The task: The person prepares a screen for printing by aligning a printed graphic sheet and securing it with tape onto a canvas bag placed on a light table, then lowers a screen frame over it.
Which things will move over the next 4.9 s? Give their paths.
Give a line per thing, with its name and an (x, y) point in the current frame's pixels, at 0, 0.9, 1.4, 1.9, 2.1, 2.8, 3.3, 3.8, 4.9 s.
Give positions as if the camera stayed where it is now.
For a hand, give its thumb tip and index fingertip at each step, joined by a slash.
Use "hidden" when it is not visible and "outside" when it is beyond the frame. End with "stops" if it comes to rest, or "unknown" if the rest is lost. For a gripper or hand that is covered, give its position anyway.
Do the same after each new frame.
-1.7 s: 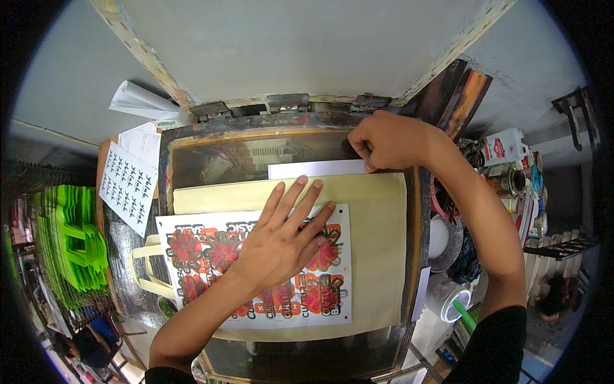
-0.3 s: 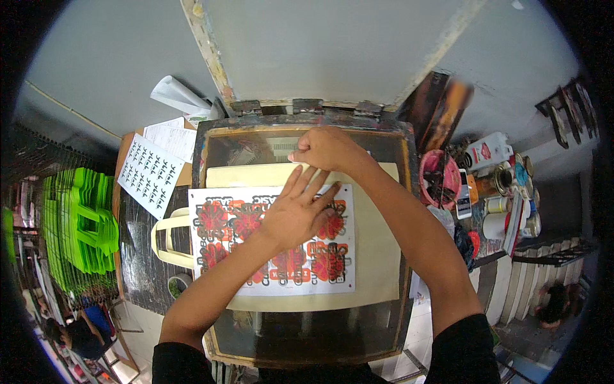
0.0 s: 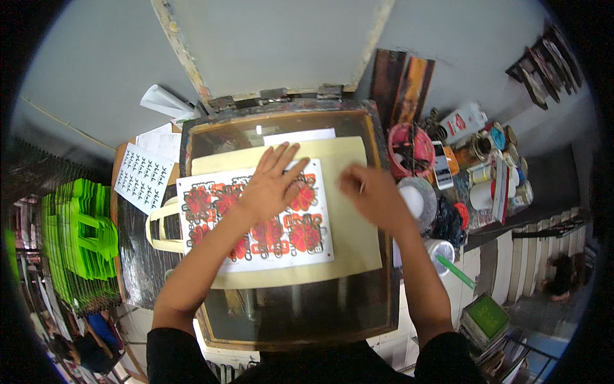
short white paper strip: (396, 253) (396, 253) (396, 253) (397, 239) (394, 241) (400, 247) (390, 214) (377, 202) (378, 201)
left hand: (300, 183)/(305, 159) (357, 197)/(352, 166) (363, 203)/(357, 171) stops
right hand: (334, 184)/(340, 184) (335, 280)/(338, 260) (337, 280)/(338, 260) (397, 220)/(395, 207) (394, 224)/(392, 214) (410, 230)/(412, 225) (388, 210)/(396, 187) (379, 192)/(380, 192) (380, 196)/(383, 196)

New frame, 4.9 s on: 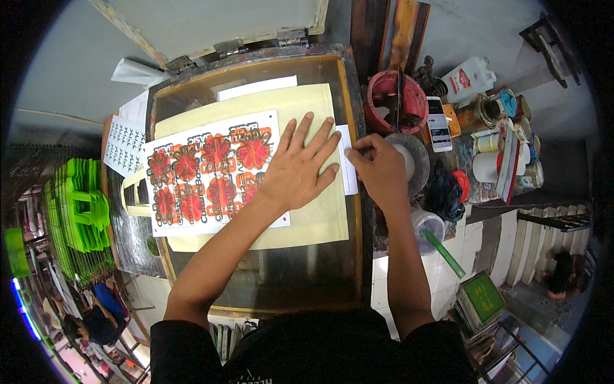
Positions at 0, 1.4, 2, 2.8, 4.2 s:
right hand: (351, 153)/(357, 153) (351, 179)/(360, 180) (350, 184)/(356, 179) (350, 187)/(357, 182) (347, 142)/(343, 121)

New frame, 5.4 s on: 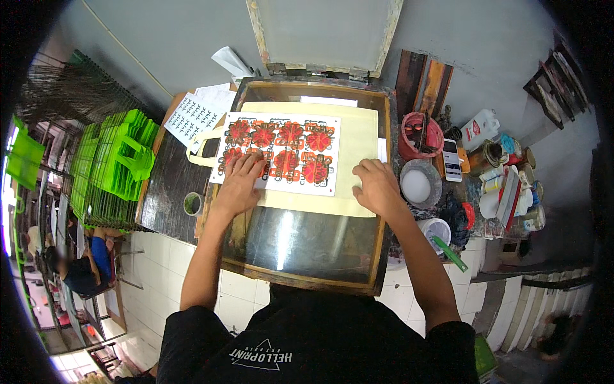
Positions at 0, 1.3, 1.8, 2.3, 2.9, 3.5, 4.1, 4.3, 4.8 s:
white sheet printed with red flower graphics: (276, 152) (170, 186) (152, 261) (156, 312) (173, 324) (191, 320) (201, 333) (208, 335) (282, 300)
small crumpled piece of white tape: hidden hidden (195, 308) (232, 301) (193, 300) (220, 306) (327, 258) (313, 247) (351, 220)
left hand: (255, 191)/(263, 162) (137, 224)/(139, 210) (157, 295)/(155, 288) (150, 336)/(148, 333) (157, 346)/(147, 342) (174, 336)/(171, 326) (192, 350)/(187, 344) (198, 352)/(192, 345) (293, 312)/(289, 303)
right hand: (356, 189)/(356, 173) (302, 173)/(312, 147) (196, 309)/(196, 309) (235, 302)/(228, 289) (184, 294)/(183, 285) (217, 304)/(215, 297) (324, 253)/(330, 238) (310, 245)/(313, 230) (350, 217)/(351, 211)

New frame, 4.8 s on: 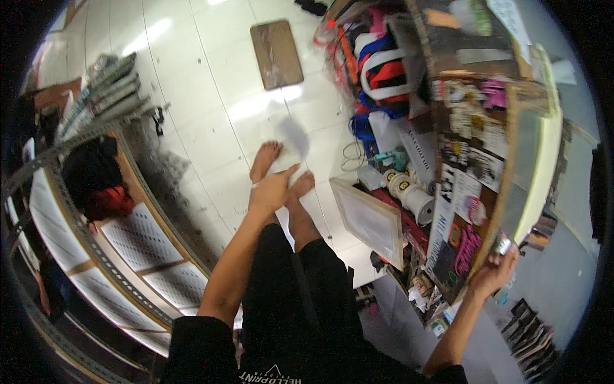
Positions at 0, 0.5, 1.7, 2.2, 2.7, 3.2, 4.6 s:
white sheet printed with red flower graphics: (288, 154) (422, 174) hidden hidden hidden hidden hidden
small crumpled piece of white tape: (503, 245) hidden (509, 255) (404, 252) (483, 281) (490, 292) (490, 208)
left hand: (287, 181)/(292, 166) (421, 174)/(425, 155) (378, 241)/(380, 234) (403, 251)/(405, 233) (481, 272)/(477, 267) (500, 271)/(496, 271) (499, 199)/(493, 203)
right hand: (513, 251)/(510, 244) (528, 286)/(535, 275) (517, 265)/(517, 256) (430, 267)/(423, 248) (499, 289)/(498, 270) (485, 312)/(497, 292) (476, 267)/(483, 272)

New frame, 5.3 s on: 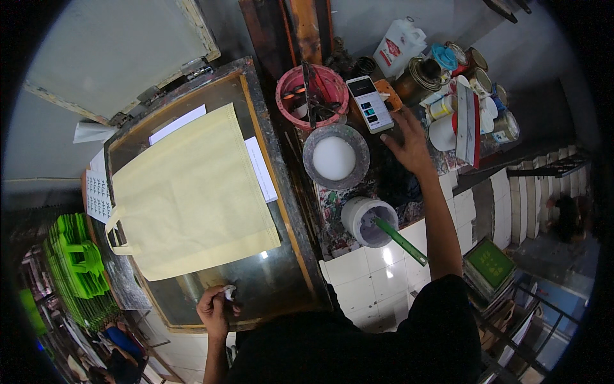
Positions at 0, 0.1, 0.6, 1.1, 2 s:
left hand: (219, 293)/(224, 290) (218, 293)/(224, 290) (218, 292)/(224, 291) (218, 293)/(226, 291) (231, 290)/(240, 286)
right hand: (387, 136)/(395, 112) (384, 138)/(391, 113) (380, 137)/(386, 112) (376, 129)/(380, 105) (439, 251)/(443, 231)

